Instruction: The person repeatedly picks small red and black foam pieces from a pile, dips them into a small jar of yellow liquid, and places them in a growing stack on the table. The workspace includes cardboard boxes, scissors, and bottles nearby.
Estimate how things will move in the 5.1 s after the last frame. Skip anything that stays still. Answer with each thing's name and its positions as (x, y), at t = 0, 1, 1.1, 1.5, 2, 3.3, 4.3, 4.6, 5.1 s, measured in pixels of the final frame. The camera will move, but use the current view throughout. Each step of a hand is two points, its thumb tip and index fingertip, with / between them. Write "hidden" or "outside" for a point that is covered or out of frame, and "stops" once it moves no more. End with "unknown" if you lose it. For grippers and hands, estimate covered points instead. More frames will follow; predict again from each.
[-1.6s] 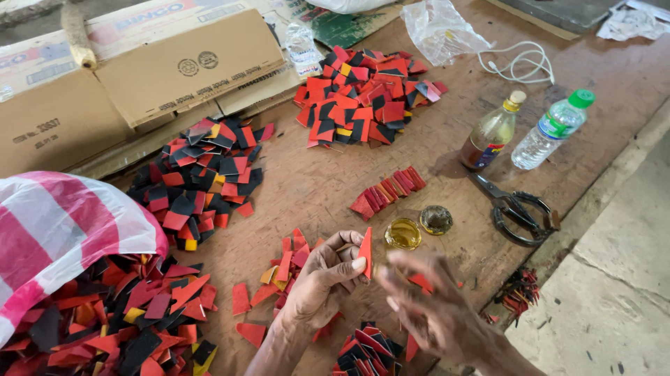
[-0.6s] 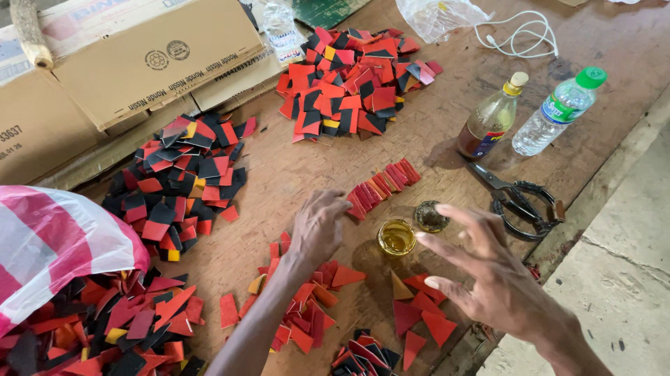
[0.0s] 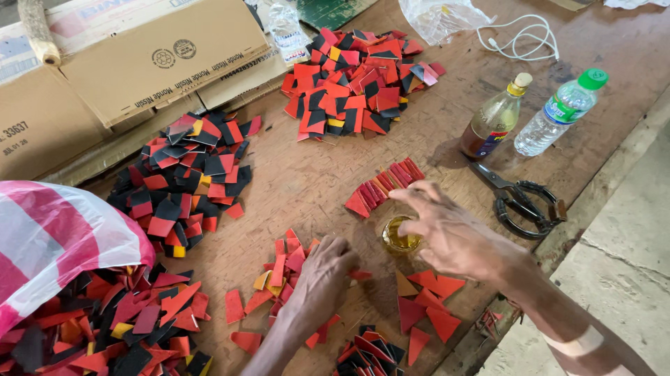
red-orange triangular foam piece: (357, 275) (371, 269) (369, 265) (362, 255) (370, 272) (351, 252) (351, 255) (362, 269) (356, 211)
left hand: (346, 275)/(354, 268) (362, 265)/(362, 254) (359, 264)/(359, 252) (354, 255)/(353, 242) (362, 268)/(360, 256) (350, 252)/(348, 238) (348, 251)/(348, 239) (364, 266)/(364, 251) (343, 219)/(351, 209)
right hand: (426, 253)/(403, 236) (386, 325)/(380, 257) (393, 329)/(382, 291) (387, 329)/(366, 300) (386, 286)/(373, 244) (442, 266)/(423, 241) (383, 326)/(359, 297) (375, 281)/(369, 239) (432, 268)/(441, 212)

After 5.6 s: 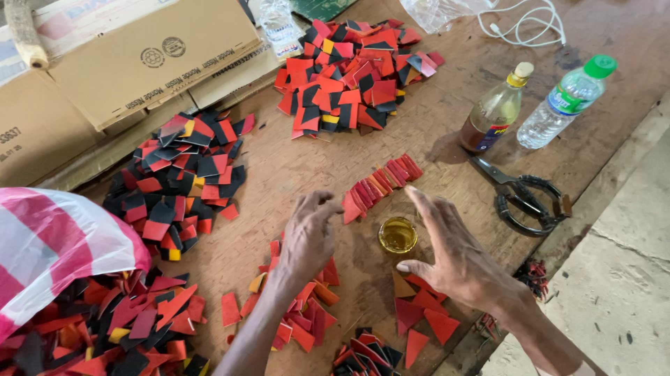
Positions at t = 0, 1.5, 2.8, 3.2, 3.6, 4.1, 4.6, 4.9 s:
red tapered foam piece: hidden hidden (353, 276) (349, 271) (355, 250) (363, 265) (356, 259) (359, 266)
left hand: (323, 227)/(339, 209) (310, 260)/(320, 243) (349, 262)/(348, 250) (345, 257)/(344, 245) (350, 257)/(340, 232) (357, 267)/(359, 255) (352, 260)/(356, 249) (354, 266)/(356, 253)
right hand: (398, 274)/(411, 189) (438, 253)/(434, 230) (375, 318)/(372, 261) (374, 318)/(363, 279) (383, 301)/(400, 237) (383, 296)/(384, 243) (388, 287)/(371, 262) (384, 272)/(377, 244)

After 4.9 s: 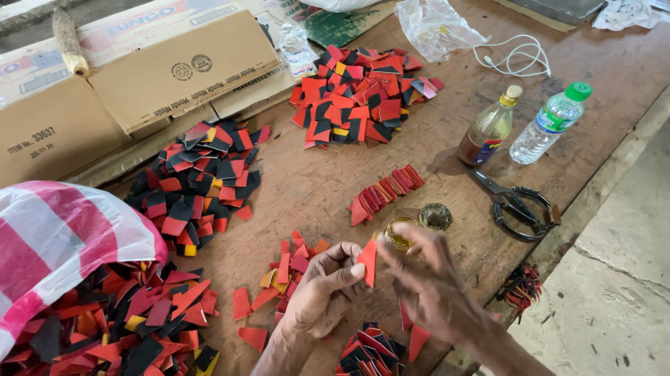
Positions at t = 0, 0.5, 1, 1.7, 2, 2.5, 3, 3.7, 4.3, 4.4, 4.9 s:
red tapered foam piece: (367, 261) (353, 217) stops
orange rectangular foam piece: hidden hidden hidden hidden (337, 246) (365, 270) (366, 272) (370, 259) (369, 261) (373, 264) (367, 261)
left hand: (361, 266)/(363, 254) (341, 225)/(345, 218) (330, 227)/(345, 213) (330, 257)/(320, 246) (341, 239)/(336, 230) (358, 266)/(358, 248) (359, 269)/(359, 247) (366, 269)/(361, 240) stops
right hand: (389, 273)/(384, 243) (443, 264)/(447, 221) (424, 281)/(405, 243) (430, 261)/(409, 227) (440, 272)/(420, 240) (390, 320)/(384, 256) (385, 310)/(379, 255) (394, 274)/(400, 234) (396, 279)/(385, 256) (395, 284)/(386, 250) (390, 284)/(377, 245)

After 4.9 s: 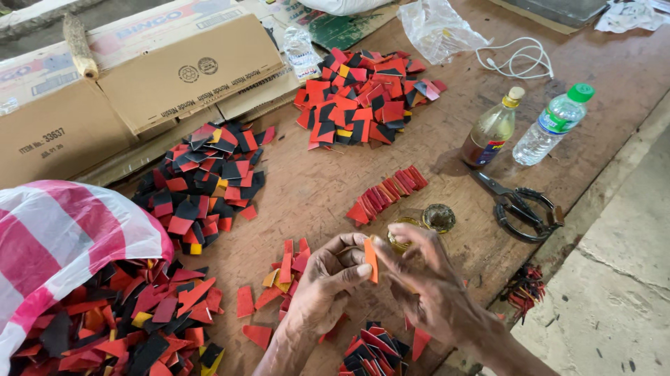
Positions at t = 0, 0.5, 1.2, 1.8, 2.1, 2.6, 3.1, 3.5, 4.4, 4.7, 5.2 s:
orange rectangular foam piece: (371, 260) (355, 221) (356, 214) stops
red rectangular foam strip: hidden hidden hidden hidden hidden hidden (333, 249) (345, 249) (374, 249) (372, 250) (367, 246)
left hand: (367, 267)/(367, 241) (343, 226)/(350, 218) (328, 227)/(335, 213) (299, 243)/(303, 236) (326, 261)/(319, 249) (336, 267)/(326, 251) (338, 234)/(337, 227) (385, 285)/(384, 268) (362, 258)/(364, 241) (361, 260)/(363, 242) (357, 255)/(356, 239)
right hand: (393, 283)/(380, 244) (440, 293)/(428, 270) (436, 273)/(408, 242) (434, 258)/(412, 225) (432, 264)/(416, 233) (463, 270)/(464, 237) (440, 285)/(444, 254) (408, 263)/(400, 234) (391, 295)/(395, 237) (387, 292)/(384, 250) (402, 302)/(388, 274)

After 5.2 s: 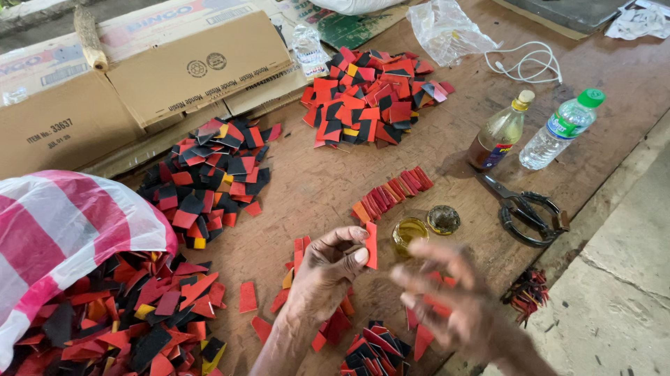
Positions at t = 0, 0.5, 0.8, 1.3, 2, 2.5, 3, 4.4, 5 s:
red rectangular foam strip: (371, 245) (366, 246) (364, 247) (365, 248) (371, 257) (373, 258) (353, 239) (370, 254) (367, 247)
left hand: (360, 254)/(360, 238) (356, 250)/(354, 236) (354, 249)/(355, 238) (356, 251)/(359, 235) (364, 259)/(365, 240) (365, 262)/(366, 246) (346, 239)/(340, 219) (363, 257)/(366, 240) (360, 253)/(361, 231)
right hand: (405, 303)/(392, 274) (432, 263)/(409, 242) (443, 244)/(412, 238) (456, 264)/(452, 232) (395, 295)/(388, 249) (386, 285)/(378, 233) (412, 305)/(403, 260) (394, 306)/(387, 241) (384, 299)/(379, 255)

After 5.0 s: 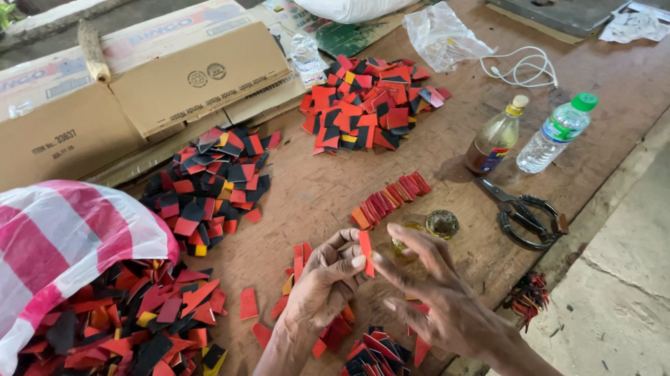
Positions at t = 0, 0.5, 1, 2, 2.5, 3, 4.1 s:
red rectangular foam strip: (366, 253) (367, 255) (358, 223) stops
pinkish-red foam strip: hidden hidden hidden hidden (340, 256) (362, 269) (358, 260)
left hand: (359, 259)/(360, 237) (362, 261)/(367, 238) (344, 231)/(354, 226) (319, 259)/(329, 250) (335, 268)/(334, 247) (353, 271)/(360, 257) (354, 263)/(356, 247)
right hand: (384, 304)/(378, 261) (389, 286)/(374, 250) (448, 299)/(439, 262) (442, 261)/(408, 239) (445, 272)/(426, 240) (393, 318)/(383, 255) (381, 323)/(366, 278)

